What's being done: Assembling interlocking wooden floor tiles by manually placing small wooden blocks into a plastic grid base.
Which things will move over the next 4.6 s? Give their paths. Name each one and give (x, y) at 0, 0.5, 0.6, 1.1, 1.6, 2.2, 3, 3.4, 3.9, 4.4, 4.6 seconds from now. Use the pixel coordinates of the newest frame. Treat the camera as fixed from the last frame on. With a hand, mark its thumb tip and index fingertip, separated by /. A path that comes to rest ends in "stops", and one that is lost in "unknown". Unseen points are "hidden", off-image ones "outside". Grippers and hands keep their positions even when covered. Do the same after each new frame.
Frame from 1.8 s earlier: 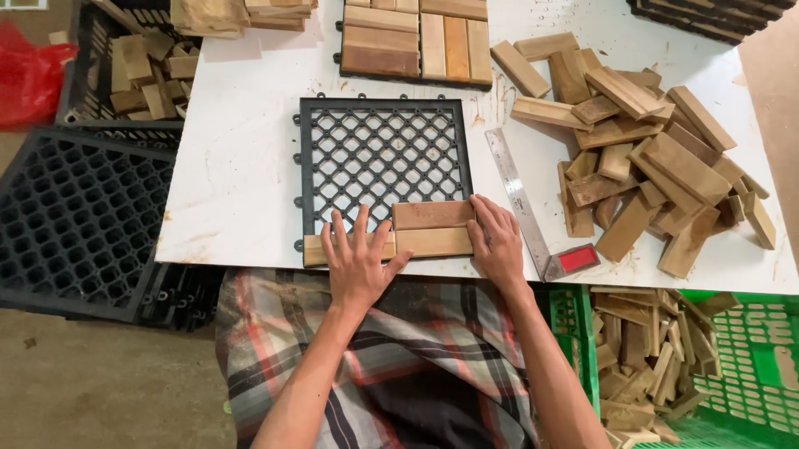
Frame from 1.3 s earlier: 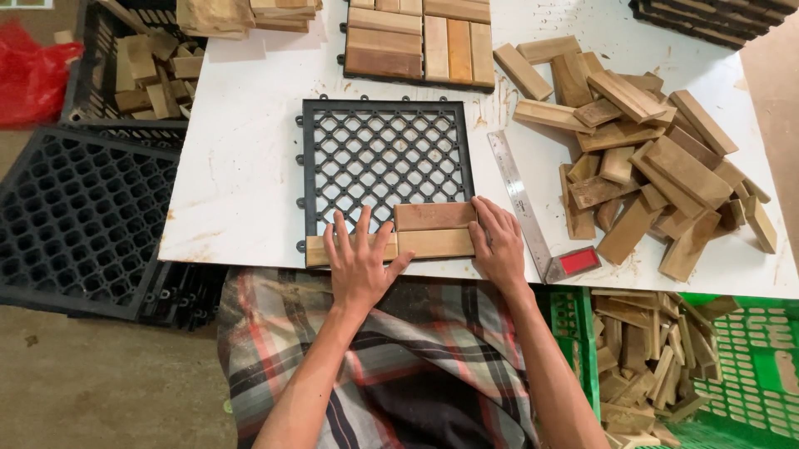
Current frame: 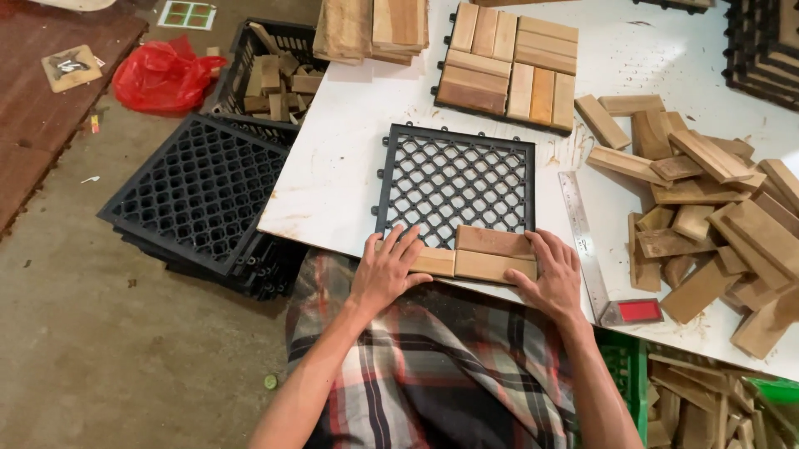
reddish-tan wooden slat: (674, 241) (674, 241) (674, 241) (674, 241) (685, 240) (569, 258) (433, 231) (419, 231) (422, 234) stops
left hand: (436, 279)/(419, 244) (419, 277)/(403, 242) (419, 278)/(402, 242) (407, 280)/(399, 241) (409, 278)/(400, 239) (446, 287)/(441, 262) (395, 235)/(388, 244) (378, 234)/(377, 233) (435, 254)/(413, 220) (442, 280)/(416, 220) (443, 281)/(416, 222)
right hand: (506, 272)/(526, 233) (508, 261)/(526, 235) (479, 263)/(506, 232) (466, 282)/(492, 237) (631, 246)/(653, 228) (635, 265)/(603, 252) (478, 227)/(473, 219) (452, 226)/(452, 216) (454, 228)/(450, 219) (598, 231)/(613, 215) (680, 271)/(748, 292)

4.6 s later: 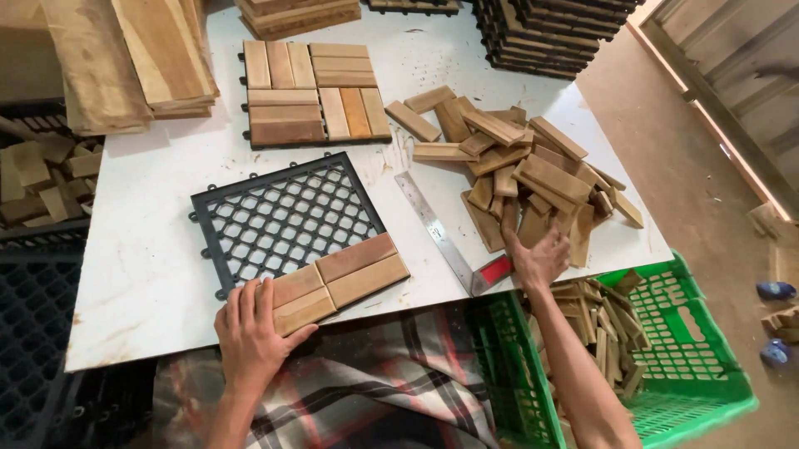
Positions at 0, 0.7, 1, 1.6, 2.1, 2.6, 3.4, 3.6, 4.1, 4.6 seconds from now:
tan wooden slat: (534, 227) (344, 275) (323, 307) (333, 293) (336, 297) (329, 297) (276, 267) stops
left hand: (317, 328)/(265, 281) (311, 317)/(278, 288) (280, 315)/(288, 306) (260, 310)/(298, 308) (286, 322)/(300, 307) (286, 317)/(291, 314) (221, 296)/(224, 294) (221, 295)/(223, 305) (221, 293)/(218, 287) (225, 293)/(221, 284)
right hand: (507, 229)/(555, 224) (368, 295)/(358, 272) (342, 326)/(337, 283) (371, 289)/(367, 270) (375, 290)/(371, 269) (366, 297)/(362, 273) (309, 268)/(309, 249) (307, 269)/(306, 251) stops

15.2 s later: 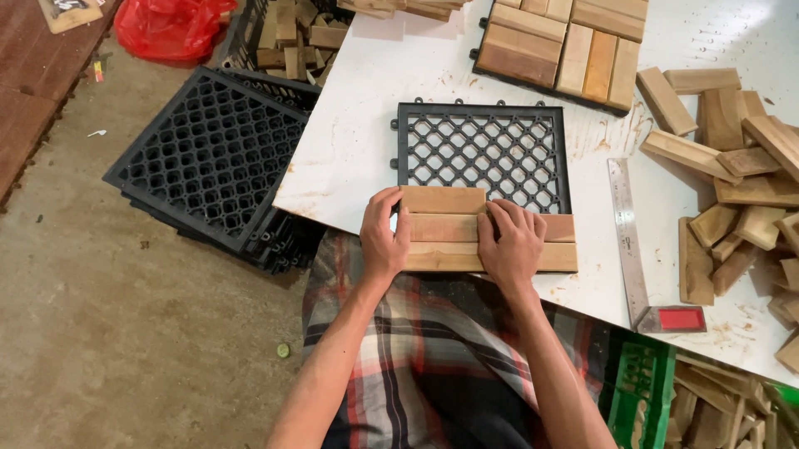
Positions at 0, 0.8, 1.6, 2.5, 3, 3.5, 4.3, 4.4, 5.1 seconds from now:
black plastic grid base: (483, 185) (483, 185) (483, 185) (480, 191) (492, 205) (489, 201) (497, 198) stops
yellowish wooden slat: hidden hidden hidden outside outside outside outside outside (717, 267)
left hand: (402, 206)/(403, 192) (404, 207)/(403, 193) (406, 206)/(402, 193) (402, 218)/(393, 211) (460, 244)/(448, 204) (440, 240)/(428, 199) (439, 231)/(427, 194) stops
right hand: (483, 214)/(488, 204) (483, 214)/(487, 204) (481, 215)/(487, 204) (532, 245)/(539, 213) (532, 271)/(548, 238) (561, 262)/(565, 236) (754, 257)/outside (756, 271)/outside (780, 291)/outside

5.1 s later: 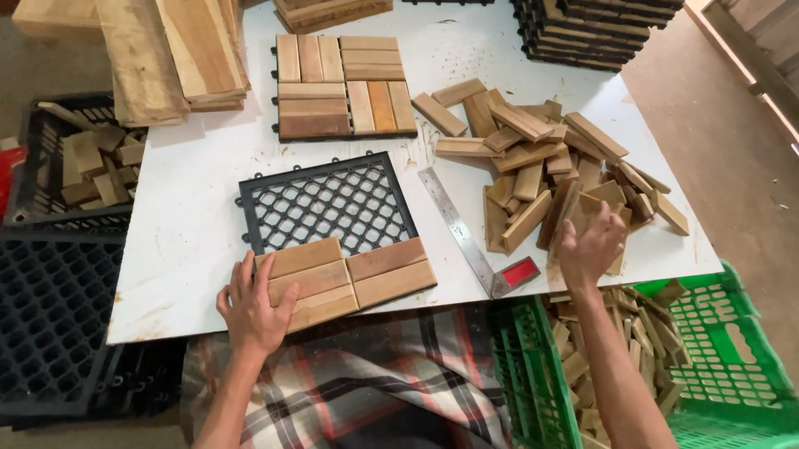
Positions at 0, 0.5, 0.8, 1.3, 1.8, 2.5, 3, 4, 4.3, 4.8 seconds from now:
yellowish wooden slat: (527, 221) (502, 227) (396, 311) (383, 297) (389, 222) (374, 236) stops
dark brown wooden slat: (553, 215) (553, 215) (553, 215) (553, 215) (553, 215) (553, 215) (553, 215) (544, 219) (543, 190) (463, 195)
left hand: (298, 286)/(273, 256) (301, 285)/(280, 258) (385, 288)/(376, 274) (326, 283)/(352, 285) (292, 266)/(305, 260) (342, 263)/(334, 239) (334, 267)/(319, 242) (338, 269)/(321, 244) stops
right hand: (569, 220)/(606, 200) (501, 248)/(495, 230) (412, 290)/(395, 302) (392, 308)/(398, 262) (381, 242)/(380, 206) (346, 283)/(352, 242) (380, 268)/(395, 228) (528, 229)/(548, 219) (529, 193)/(538, 183) (484, 204)/(462, 197)

